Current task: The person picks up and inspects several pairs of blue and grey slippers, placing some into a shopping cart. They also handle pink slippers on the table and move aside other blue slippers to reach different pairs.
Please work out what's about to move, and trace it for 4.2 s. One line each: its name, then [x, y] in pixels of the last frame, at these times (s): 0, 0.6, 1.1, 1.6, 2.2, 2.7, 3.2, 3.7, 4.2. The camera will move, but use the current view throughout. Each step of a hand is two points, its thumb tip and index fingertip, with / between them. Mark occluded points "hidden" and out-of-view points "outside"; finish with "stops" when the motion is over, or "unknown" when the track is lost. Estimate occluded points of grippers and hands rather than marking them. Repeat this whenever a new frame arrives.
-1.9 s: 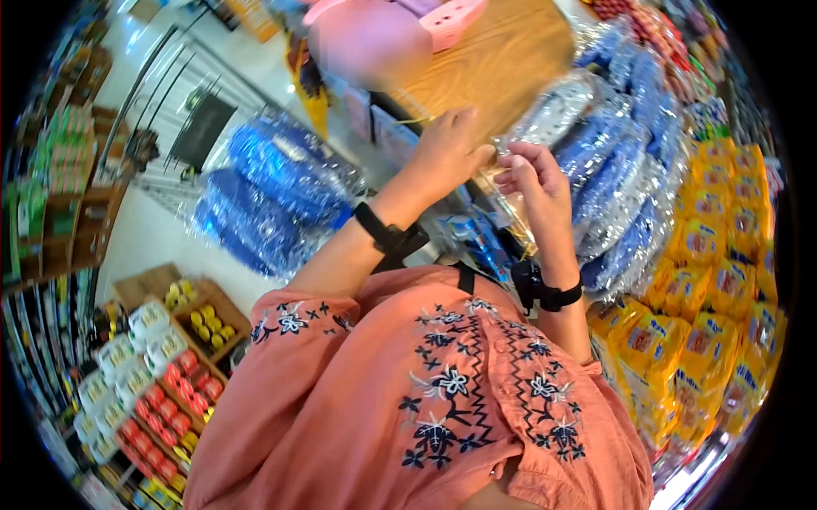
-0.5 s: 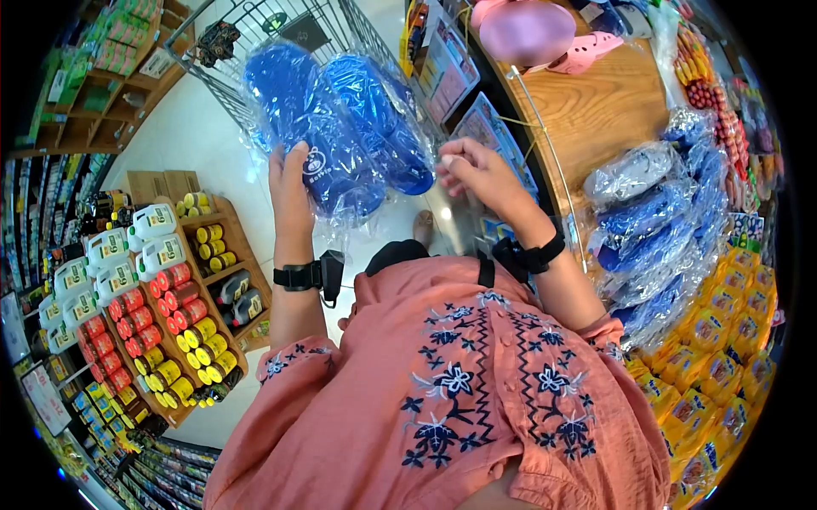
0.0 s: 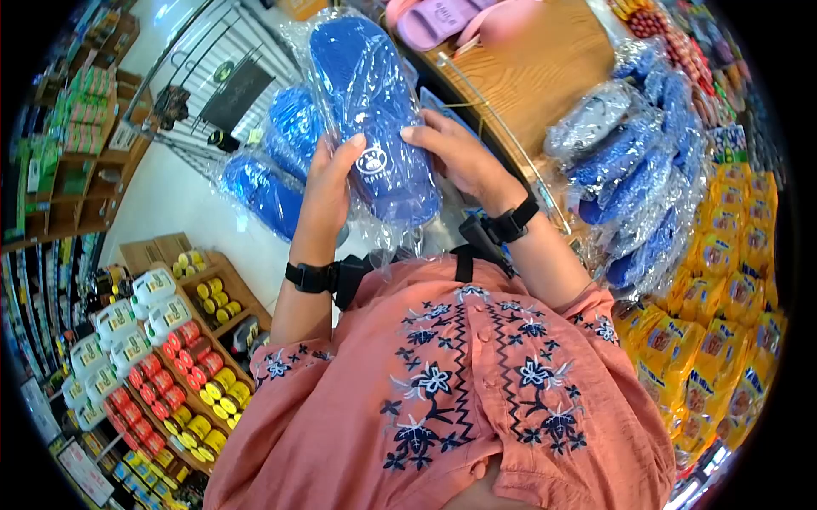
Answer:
bagged dark blue slippers with bear logo: [373, 121] [514, 130] [602, 214] [578, 197] [550, 70] [581, 97] [580, 97] [573, 96] [573, 96]
bagged blue slippers with white label: [301, 125] [301, 125] [301, 125] [301, 125] [301, 125] [301, 125] [301, 125] [301, 125] [343, 138]
left hand: [355, 136]/[360, 118] [511, 171]/[487, 135] [589, 265]/[597, 221] [575, 237]/[562, 210] [564, 92]/[548, 61] [594, 125]/[586, 96] [577, 132]/[559, 87] [368, 160]/[341, 149] [361, 136]/[298, 142]
right hand: [404, 128]/[391, 119] [546, 192]/[550, 154] [626, 260]/[611, 213] [610, 239]/[590, 201] [603, 221]/[583, 196] [604, 232]/[584, 214] [580, 216]/[560, 204] [537, 216]/[514, 211] [545, 223]/[523, 216]

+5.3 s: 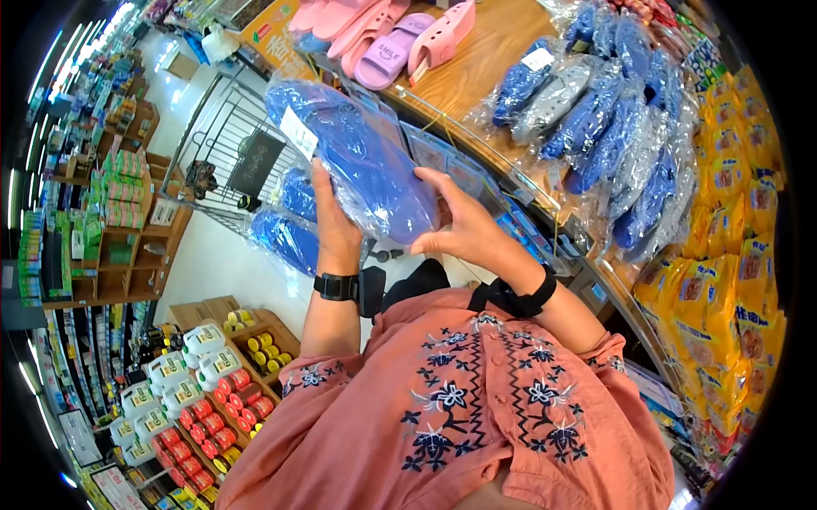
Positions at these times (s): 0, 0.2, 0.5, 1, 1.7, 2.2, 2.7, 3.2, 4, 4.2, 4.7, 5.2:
bagged blue slippers with white label: [354, 163] [390, 165] [445, 177] [521, 171] [507, 214] [511, 110] [504, 3] [543, 12] [564, 11] [565, 10] [561, 16] [561, 16]
left hand: [313, 163]/[348, 142] [337, 158]/[377, 140] [373, 153]/[420, 140] [438, 145]/[461, 132] [474, 175]/[496, 159] [467, 102]/[489, 102] outside [549, 5]/outside [578, 11]/outside [575, 10]/[569, 1] [500, 11]/[493, 7] [286, 212]/[286, 211]
right hand: [410, 254]/[417, 173] [430, 263]/[440, 174] [496, 220]/[484, 172] [521, 216]/[516, 176] [489, 299]/[489, 250] [542, 222]/[544, 174] [555, 151]/[561, 129] [575, 155]/[589, 146] [575, 144]/[586, 140] [577, 151]/[587, 145] [575, 146]/[577, 135] [474, 206]/[469, 193]

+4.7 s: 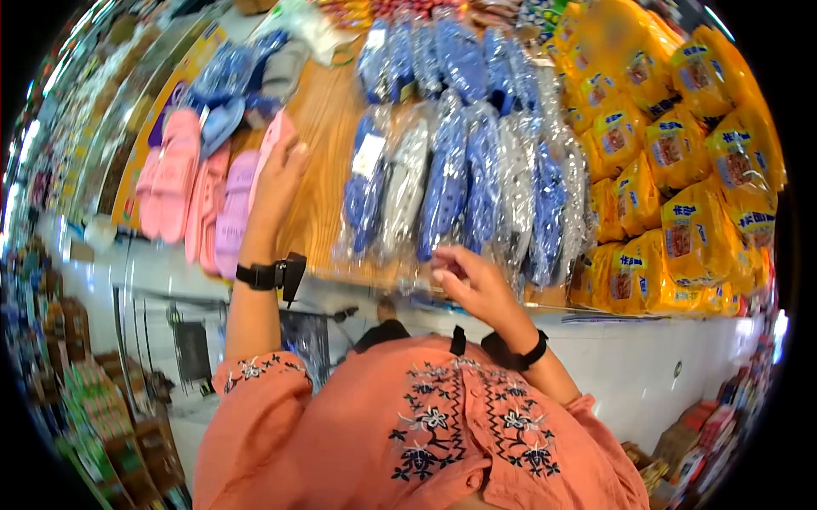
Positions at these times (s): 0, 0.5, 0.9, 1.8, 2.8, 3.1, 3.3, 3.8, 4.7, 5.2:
bagged blue slippers with yellow label: [287, 455] [287, 455] [271, 432] [246, 432] [208, 454] [213, 443] [217, 432] [283, 366] [563, 209] [604, 216]
left hand: [301, 149]/[295, 135] [247, 418]/[246, 412] [270, 423]/[271, 432] [259, 424]/[259, 418] [229, 435]/[230, 410] [229, 424]/[231, 396] [239, 419]/[246, 392] [271, 370]/[273, 342] [581, 214]/[548, 172] [610, 248]/[598, 213]
right hand: [439, 276]/[437, 252] [380, 369]/[371, 353] [378, 386]/[372, 373] [296, 411]/[295, 400] [255, 470]/[233, 454] [258, 463]/[241, 452] [260, 459]/[239, 438] [308, 389]/[305, 341] [597, 298]/[607, 276] [596, 286]/[599, 275]

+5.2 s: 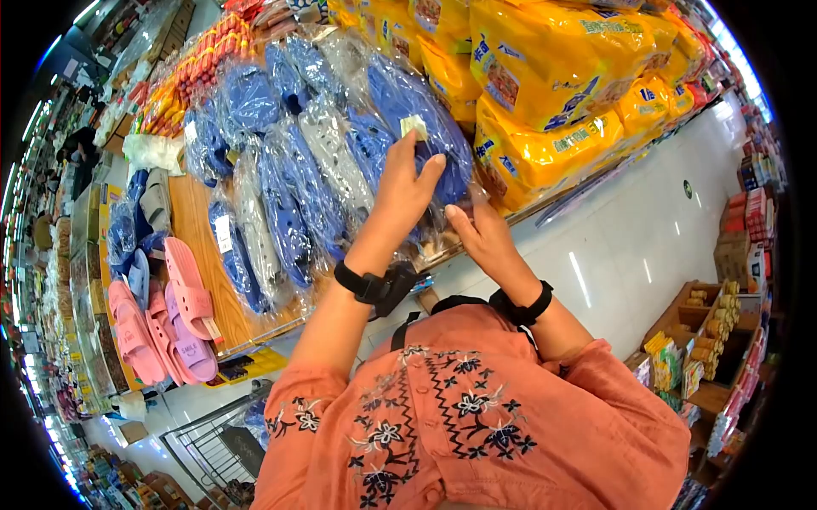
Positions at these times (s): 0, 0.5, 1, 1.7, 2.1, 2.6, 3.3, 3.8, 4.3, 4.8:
bagged blue slippers with two bear prints: [263, 420] [263, 420] [263, 420] [263, 420] [267, 414] [263, 434] [243, 472] [234, 456] [244, 451] [234, 439]
left hand: [439, 157]/[410, 133] [325, 233]/[316, 217] [253, 393]/[252, 380] [290, 455]/[294, 450] [263, 404]/[269, 419] [265, 437]/[266, 434] [261, 476]/[262, 456] [255, 461]/[258, 441] [259, 463]/[246, 440] [288, 468]/[268, 440]
right hand: [450, 208]/[457, 190] [452, 187]/[450, 193] [430, 247]/[436, 257] [304, 440]/[307, 434] [317, 425]/[321, 418] [310, 414]/[315, 406] [254, 482]/[240, 460] [248, 464]/[240, 443] [247, 434]/[253, 431] [233, 414]/[232, 409]

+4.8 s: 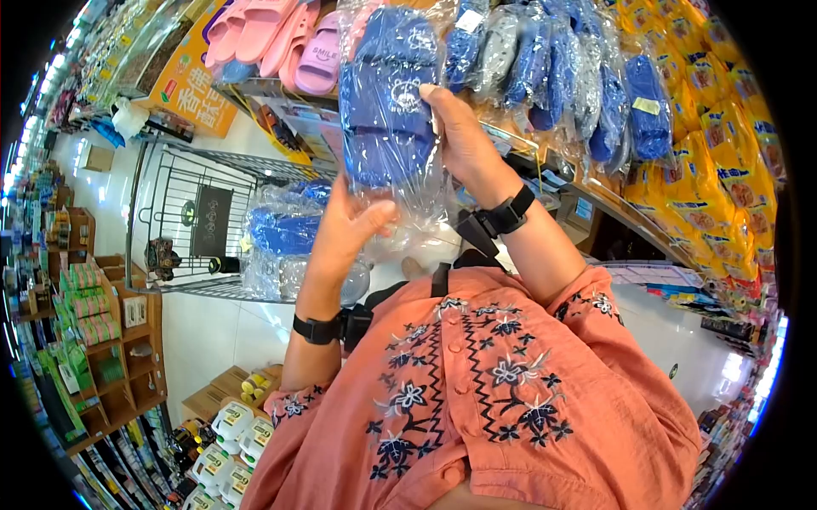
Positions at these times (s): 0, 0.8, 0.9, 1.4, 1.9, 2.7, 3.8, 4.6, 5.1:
bagged blue slippers with two bear prints: [392, 105] [420, 110] [421, 109] [512, 66] outside [622, 14] [621, 24] stops
bagged grey slippers with bear logo: [283, 277] [283, 277] [283, 277] [283, 277] [283, 277] [283, 277] [283, 277] [330, 279] [322, 272]
left hand: [391, 203]/[368, 166] [376, 165]/[386, 164] [375, 163]/[390, 153] [503, 95]/[493, 81] [583, 3]/[573, 3] [630, 28]/[614, 4] [356, 157]/[350, 161] [310, 288]/[316, 297] [304, 282]/[307, 290]
right hand: [422, 87]/[403, 91] [452, 102]/[430, 102] [456, 108]/[434, 107] [548, 82]/[520, 77] [632, 108]/[614, 98] [636, 131]/[620, 124] [501, 114]/[486, 119] [375, 199]/[374, 203] [362, 213]/[364, 216]

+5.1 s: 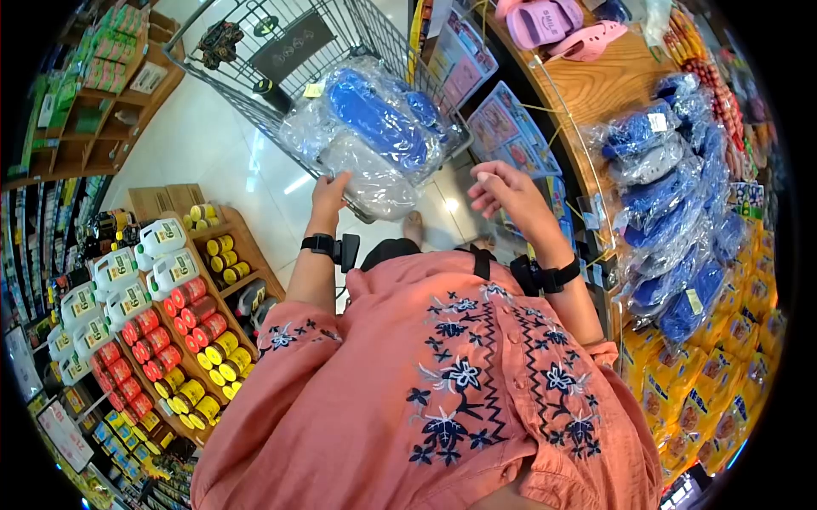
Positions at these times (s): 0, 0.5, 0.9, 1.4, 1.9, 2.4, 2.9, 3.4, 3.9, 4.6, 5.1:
bagged grey slippers with bear logo: [368, 175] [353, 178] [384, 114] [524, 150] [571, 170] [572, 186] [578, 207] [567, 209] [608, 211] [701, 289] [759, 236]
left hand: [348, 171]/[340, 178] [336, 176]/[329, 176] [369, 172]/[356, 159] [441, 163]/[446, 126] [494, 156]/[495, 131] [501, 153]/[506, 133] [500, 170]/[507, 151] [502, 171]/[509, 157] [525, 165]/[530, 150] [637, 192]/[645, 181] [708, 160]/[720, 143]
right hand: [483, 174]/[474, 174] [467, 172]/[460, 169] [457, 57]/[466, 27] [558, 30]/[561, 39] [610, 57]/[611, 67] [636, 85]/[625, 73] [618, 109]/[611, 114] [604, 115]/[599, 111] [624, 134]/[628, 131] [658, 274]/[643, 243] [722, 242]/[726, 230]

